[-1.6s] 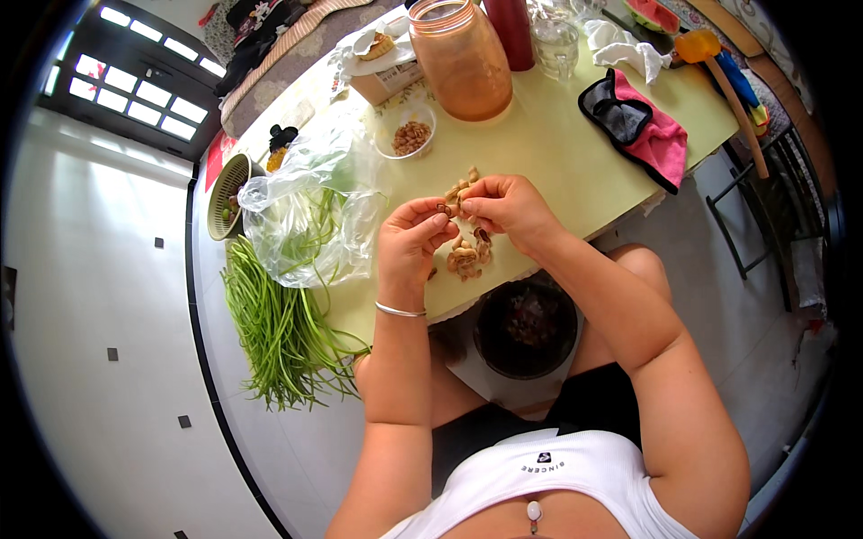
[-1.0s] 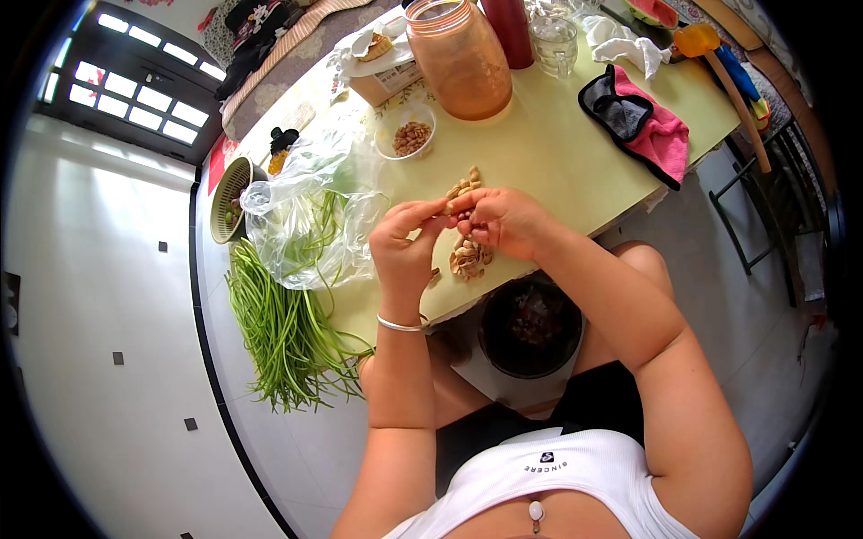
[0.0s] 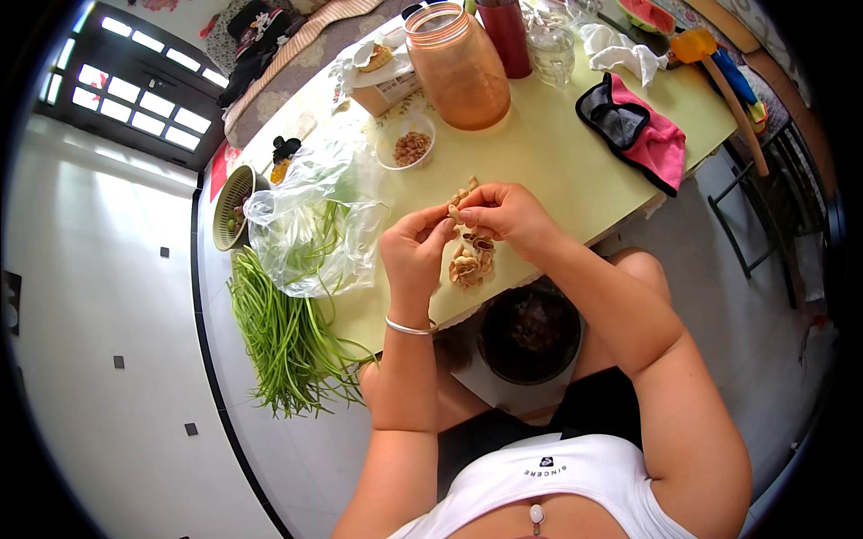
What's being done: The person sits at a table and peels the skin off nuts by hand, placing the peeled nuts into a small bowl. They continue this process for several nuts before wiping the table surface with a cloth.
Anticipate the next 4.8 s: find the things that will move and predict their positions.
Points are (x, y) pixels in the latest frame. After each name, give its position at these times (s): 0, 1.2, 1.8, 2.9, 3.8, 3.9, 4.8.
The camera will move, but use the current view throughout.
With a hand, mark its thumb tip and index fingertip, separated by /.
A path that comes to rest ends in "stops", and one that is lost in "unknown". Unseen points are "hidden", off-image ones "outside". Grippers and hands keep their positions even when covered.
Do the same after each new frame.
peanut in tan shell: (454, 213) (448, 223) (449, 229) (448, 215) (449, 216) (449, 216) hidden
handful of reddish peanut kernels: hidden hidden hidden hidden (472, 238) (472, 239) (497, 206)
right hand: (461, 211)/(459, 215) (455, 222)/(451, 224) (456, 229)/(457, 234) (460, 210)/(451, 216) (455, 217)/(447, 222) (454, 218)/(447, 224) (476, 182)/(464, 188)

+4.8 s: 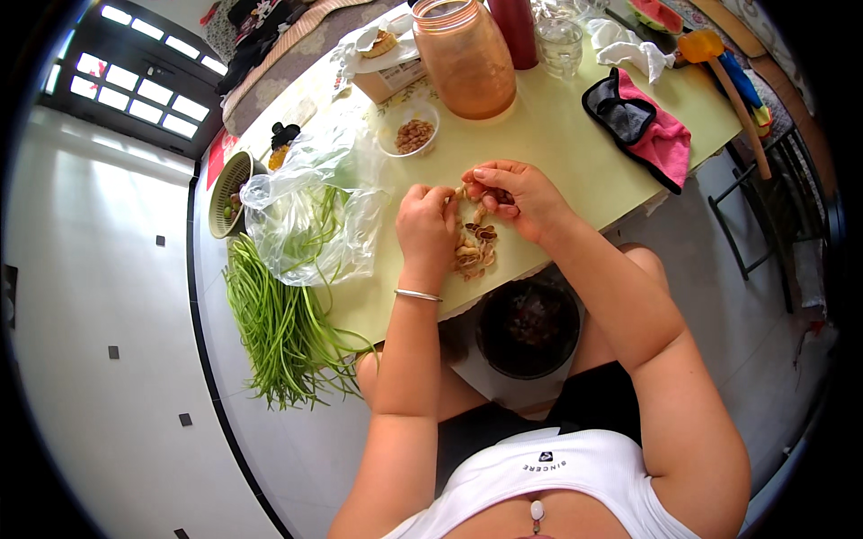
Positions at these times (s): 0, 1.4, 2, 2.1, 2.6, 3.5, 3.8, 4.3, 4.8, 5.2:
peanut in tan shell: (471, 177) (454, 215) (449, 213) (451, 216) (452, 217) (448, 219) (445, 205) (447, 208) (437, 212) hidden
handful of reddish peanut kernels: (502, 197) hidden hidden hidden hidden hidden hidden (477, 219) (480, 214) (501, 192)
left hand: (450, 204)/(450, 194) (446, 225)/(448, 211) (445, 227)/(445, 205) (448, 228)/(448, 208) (450, 226)/(448, 211) (448, 227)/(442, 217) (433, 214)/(427, 199) (447, 211)/(442, 202) (441, 217)/(434, 208) (447, 221)/(443, 207)
right hand: (481, 171)/(469, 177) (458, 217)/(458, 223) (457, 213)/(455, 220) (459, 217)/(458, 222) (456, 218)/(457, 223) (456, 217)/(456, 226) (459, 200)/(449, 201) (462, 199)/(445, 202) (468, 191)/(454, 199) (488, 167)/(475, 170)

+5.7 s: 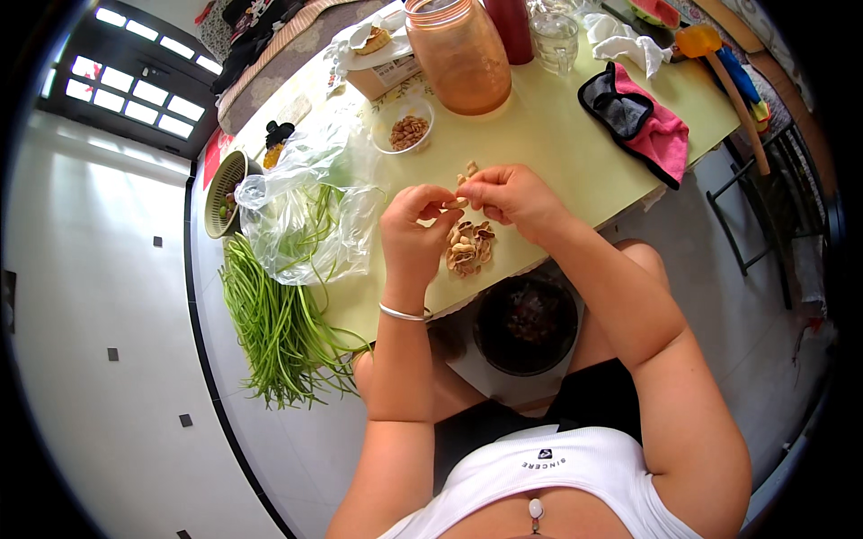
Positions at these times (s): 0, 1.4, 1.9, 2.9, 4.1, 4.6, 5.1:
peanut in tan shell: (460, 201) (447, 207) (448, 210) (442, 214) (449, 202) (430, 230) hidden
handful of reddish peanut kernels: hidden hidden hidden hidden (473, 218) (508, 172) (481, 191)
left hand: (453, 211)/(450, 198) (447, 221)/(445, 197) (448, 222)/(443, 199) (444, 222)/(441, 209) (448, 206)/(440, 203) (432, 226)/(422, 220) (457, 200)/(462, 184)
right hand: (466, 185)/(464, 196) (453, 205)/(450, 212) (456, 210)/(454, 218) (447, 212)/(449, 220) (459, 199)/(440, 201) (496, 142)/(482, 156) (495, 144)/(454, 169)

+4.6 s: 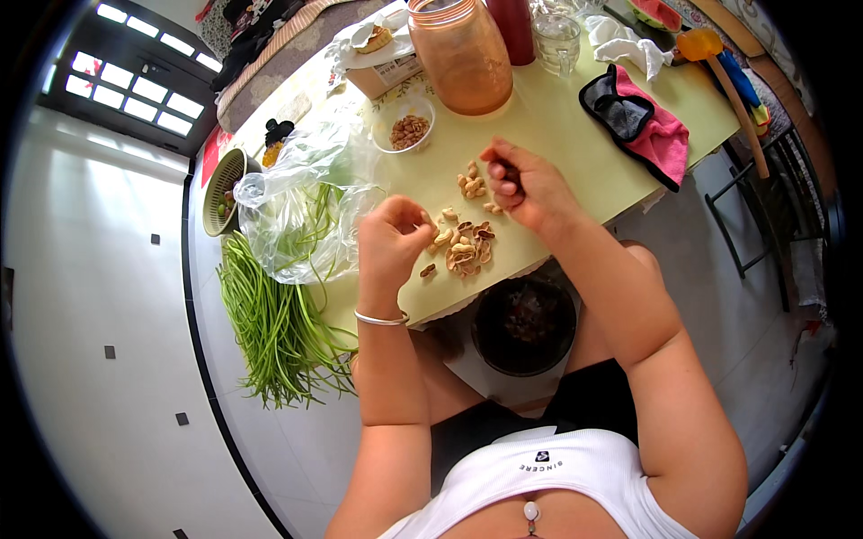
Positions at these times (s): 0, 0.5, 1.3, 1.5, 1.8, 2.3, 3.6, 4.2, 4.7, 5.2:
peanut in tan shell: (492, 208) (492, 208) (492, 208) (492, 208) (490, 208) (463, 200) (453, 207) stops
handful of reddish peanut kernels: (510, 172) (483, 191) (513, 173) hidden hidden hidden hidden hidden hidden hidden
left hand: (433, 225)/(423, 219) (459, 200)/(464, 184) (475, 418)/(491, 389) (471, 513)/(506, 506) (451, 530)/(482, 526) (465, 203)/(458, 201) (451, 216)/(449, 203) (449, 219)/(444, 197) stops
right hand: (498, 142)/(484, 156) (498, 145)/(456, 168) (495, 142)/(483, 156) (484, 167)/(481, 168) (496, 200)/(506, 193) (472, 206)/(479, 195) (457, 206)/(457, 211) stops

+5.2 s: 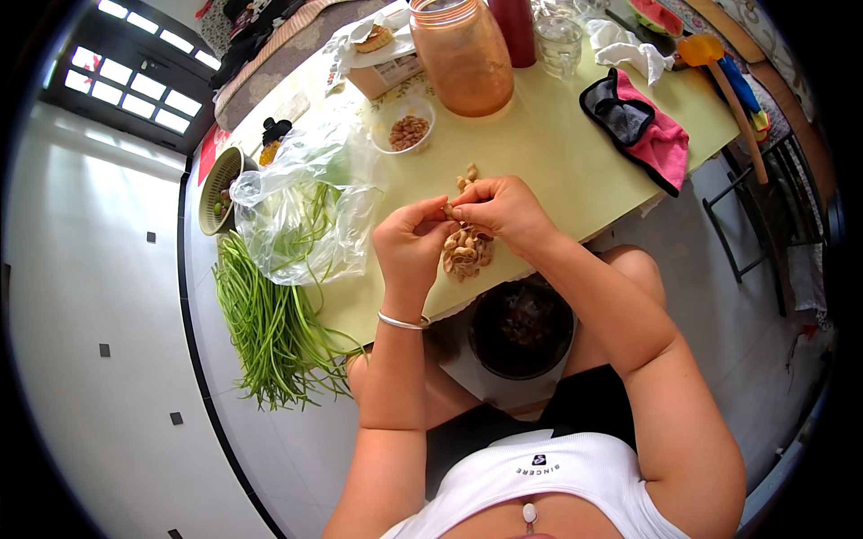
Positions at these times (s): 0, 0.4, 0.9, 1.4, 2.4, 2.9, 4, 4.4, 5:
peanut in tan shell: (449, 209) (451, 212) (446, 209) (446, 212) (410, 197) (397, 198) (453, 217) stops
handful of reddish peanut kernels: hidden hidden hidden hidden (479, 150) (400, 132) hidden hidden hidden
left hand: (450, 223)/(442, 200) (449, 225)/(444, 204) (452, 221)/(443, 202) (450, 224)/(444, 206) (418, 202)/(413, 191) (409, 202)/(404, 189) (456, 225)/(454, 211) stops
right hand: (453, 209)/(455, 212) (458, 213)/(457, 215) (453, 209)/(453, 212) (453, 214)/(454, 218) (470, 121)/(453, 130) (400, 114)/(400, 117) (464, 214)/(462, 216) (461, 211)/(456, 214) (463, 216)/(452, 222)

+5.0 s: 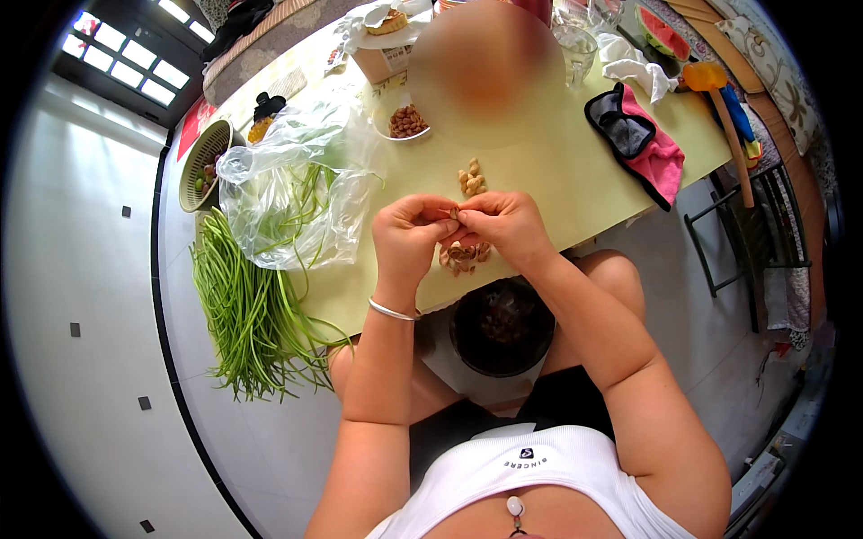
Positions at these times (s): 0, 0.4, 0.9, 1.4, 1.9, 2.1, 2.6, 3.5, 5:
left hand: (451, 222)/(450, 206) (454, 221)/(453, 207) (448, 218)/(451, 207) (434, 212)/(434, 194) (451, 216)/(449, 202) (451, 214)/(448, 202) (451, 223)/(451, 203) (451, 223)/(448, 203) (454, 219)/(461, 191)

